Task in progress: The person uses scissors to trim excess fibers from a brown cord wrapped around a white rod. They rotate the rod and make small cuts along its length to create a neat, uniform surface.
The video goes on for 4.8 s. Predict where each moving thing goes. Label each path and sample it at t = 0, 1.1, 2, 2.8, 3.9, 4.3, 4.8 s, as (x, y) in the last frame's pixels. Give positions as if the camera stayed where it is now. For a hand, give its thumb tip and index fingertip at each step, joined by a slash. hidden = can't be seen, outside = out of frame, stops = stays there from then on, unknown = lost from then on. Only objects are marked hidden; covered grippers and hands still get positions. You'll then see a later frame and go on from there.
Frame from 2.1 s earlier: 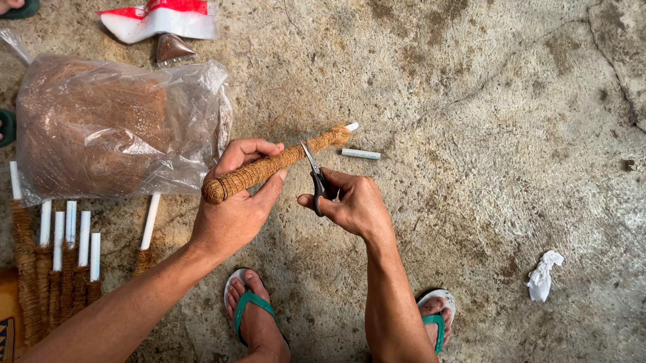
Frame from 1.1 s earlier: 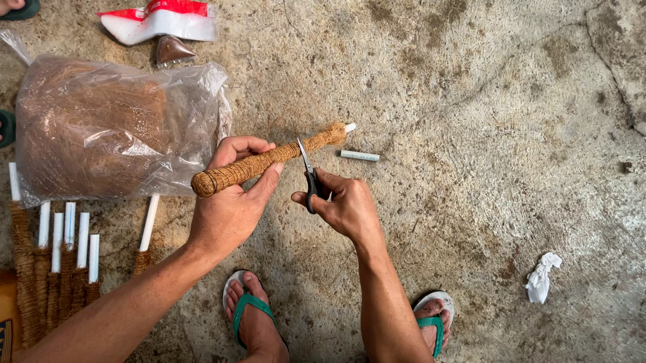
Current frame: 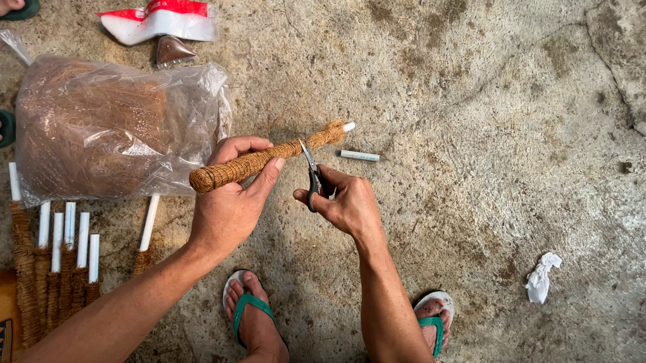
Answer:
left hand: (278, 167)/(268, 149) (274, 168)/(261, 139) (271, 171)/(258, 135) (266, 171)/(262, 147) stops
right hand: (296, 197)/(319, 176) (301, 200)/(316, 191) (301, 198)/(318, 175) (304, 199)/(317, 180) (303, 197)/(320, 172) (305, 192)/(320, 172) (296, 198)/(314, 170)

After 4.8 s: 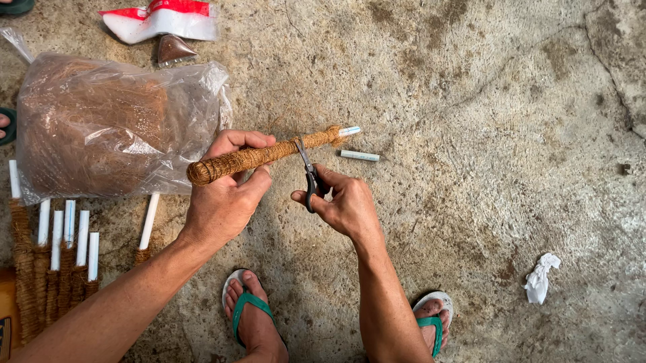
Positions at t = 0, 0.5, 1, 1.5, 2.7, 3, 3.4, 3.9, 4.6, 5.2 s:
black-handled scissors: (310, 174) (311, 173) (317, 172) (319, 175) (322, 172) (323, 175) (324, 172) stops
right hand: (296, 198)/(313, 171) (298, 198)/(315, 173) (306, 192)/(314, 172) (304, 198)/(321, 180) (307, 190)/(321, 170) (306, 196)/(322, 185) (314, 193)/(324, 174) (316, 191)/(324, 172) (312, 197)/(328, 179) (313, 195)/(326, 186)

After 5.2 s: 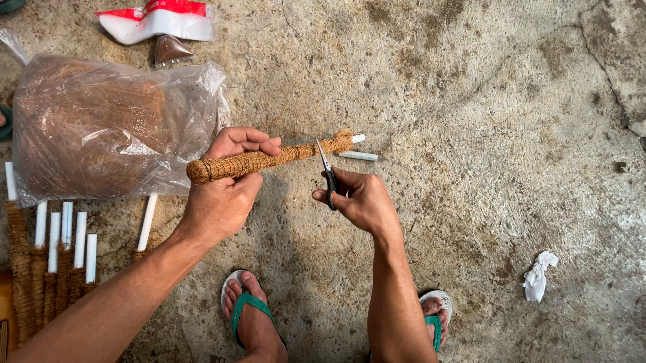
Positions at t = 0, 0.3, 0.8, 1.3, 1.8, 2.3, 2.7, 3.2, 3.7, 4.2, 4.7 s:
white rod wrapped in brown fiber: (272, 158) (273, 158) (275, 158) (275, 157) (272, 157) (272, 157) (273, 157) (269, 151) (270, 116) (304, 143) (364, 186)
black-handled scissors: (329, 174) (324, 179) (327, 174) (325, 175) (322, 177) (324, 177) (324, 173) (343, 159) (355, 120) (410, 97) (426, 188)
left hand: (258, 171)/(266, 141) (256, 173)/(270, 145) (258, 174)/(272, 145) (257, 171)/(273, 145) (256, 172)/(272, 144) (257, 172)/(271, 144) (257, 170)/(272, 142) (260, 159)/(265, 138) (255, 141)/(256, 90) (354, 141)/(343, 118) (390, 177)/(376, 143)
right hand: (314, 196)/(326, 187) (310, 203)/(325, 187) (313, 196)/(327, 191) (317, 196)/(323, 185) (311, 199)/(326, 191) (310, 202)/(328, 197) (310, 195)/(323, 192) (321, 171)/(343, 144) (351, 139)/(354, 106) (398, 135)/(412, 87) (411, 219)/(428, 177)

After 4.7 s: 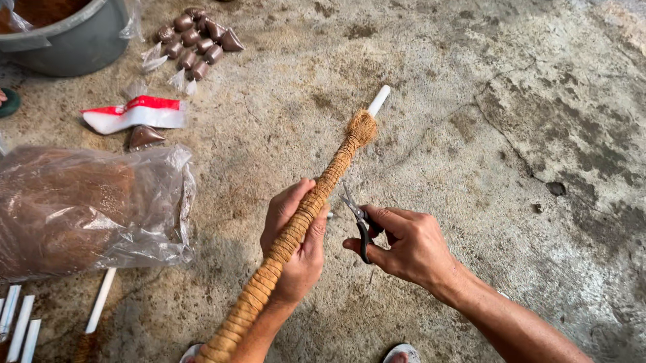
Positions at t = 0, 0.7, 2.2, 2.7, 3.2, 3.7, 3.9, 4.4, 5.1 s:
white rod wrapped in brown fiber: (302, 221) (323, 221) (308, 237) (314, 242) (312, 246) (313, 251) (314, 252) (310, 260) (296, 250)
black-handled scissors: (360, 220) (358, 218) (358, 231) (354, 241) (359, 247) (361, 243) (358, 247) stops
left hand: (324, 212)/(307, 184) (337, 220)/(318, 192) (332, 223)/(305, 184) (334, 226)/(302, 187) (332, 233)/(300, 187) (335, 234)/(306, 187) (338, 232)/(308, 186) (337, 236)/(315, 188) (338, 230)/(312, 182)
right hand: (351, 248)/(361, 210) (352, 239)/(359, 210) (358, 250)/(358, 227) (355, 266)/(354, 235) (363, 280)/(358, 240) (364, 268)/(361, 240) (364, 277)/(361, 244) (368, 276)/(365, 242) (362, 283)/(359, 241)

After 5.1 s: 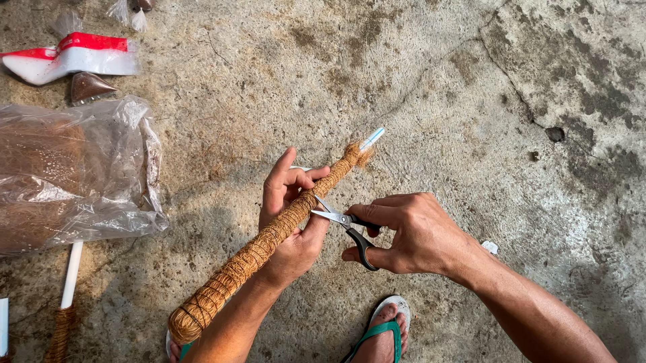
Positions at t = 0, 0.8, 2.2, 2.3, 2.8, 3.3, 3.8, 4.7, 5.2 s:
white rod wrapped in brown fiber: (282, 228) (283, 229) (291, 242) (291, 243) (290, 240) (294, 245) (300, 238) (312, 240) (277, 227)
black-handled scissors: (348, 224) (352, 221) (349, 222) (349, 222) (354, 231) (350, 229) (348, 234) (356, 216) (360, 186)
left hand: (326, 204)/(296, 153) (324, 205)/(297, 156) (321, 211)/(305, 163) (320, 209)/(304, 163) (317, 211)/(311, 165) (318, 213)/(318, 168) (317, 218)/(322, 179) (340, 230)/(344, 211) (316, 215)/(309, 173)
right hand: (353, 259)/(348, 215) (356, 255)/(351, 212) (357, 247)/(348, 220) (355, 247)/(348, 220) (356, 271)/(345, 233) (353, 257)/(345, 229) (355, 269)/(346, 230) (361, 242)/(352, 214) (348, 203)/(358, 172)

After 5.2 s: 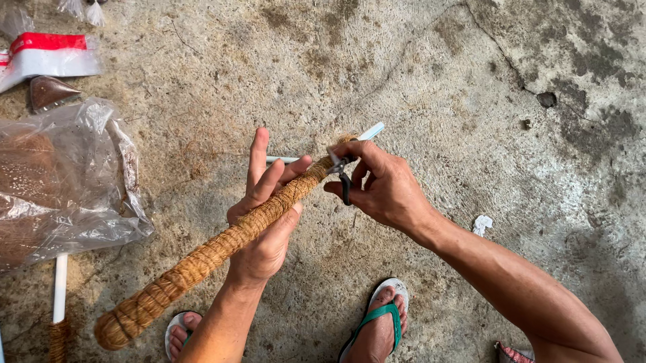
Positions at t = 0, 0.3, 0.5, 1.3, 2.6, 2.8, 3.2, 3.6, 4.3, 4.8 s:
white rod wrapped in brown fiber: (256, 222) (255, 210) (266, 215) (259, 219) (270, 225) (270, 224) (263, 224) (266, 218) (279, 219) (279, 216)
black-handled scissors: (341, 172) (350, 170) (349, 176) (340, 188) (340, 189) (343, 187) (348, 196) (358, 175) (355, 172) (361, 167)
left hand: (297, 206)/(281, 164) (304, 210)/(294, 166) (319, 199)/(307, 166) (301, 191)/(283, 160) (313, 195)/(297, 162) (314, 197)/(297, 163) (307, 196)/(291, 163) (304, 197)/(285, 161) (311, 200)/(297, 168) (309, 200)/(295, 168)
right hand: (330, 190)/(338, 157) (335, 181)/(344, 154) (341, 182)/(342, 157) (338, 221)/(339, 183) (340, 223)/(338, 189) (342, 221)/(340, 185) (351, 230)/(345, 192) (359, 205)/(359, 169) (351, 205)/(356, 172) (360, 204)/(367, 171)

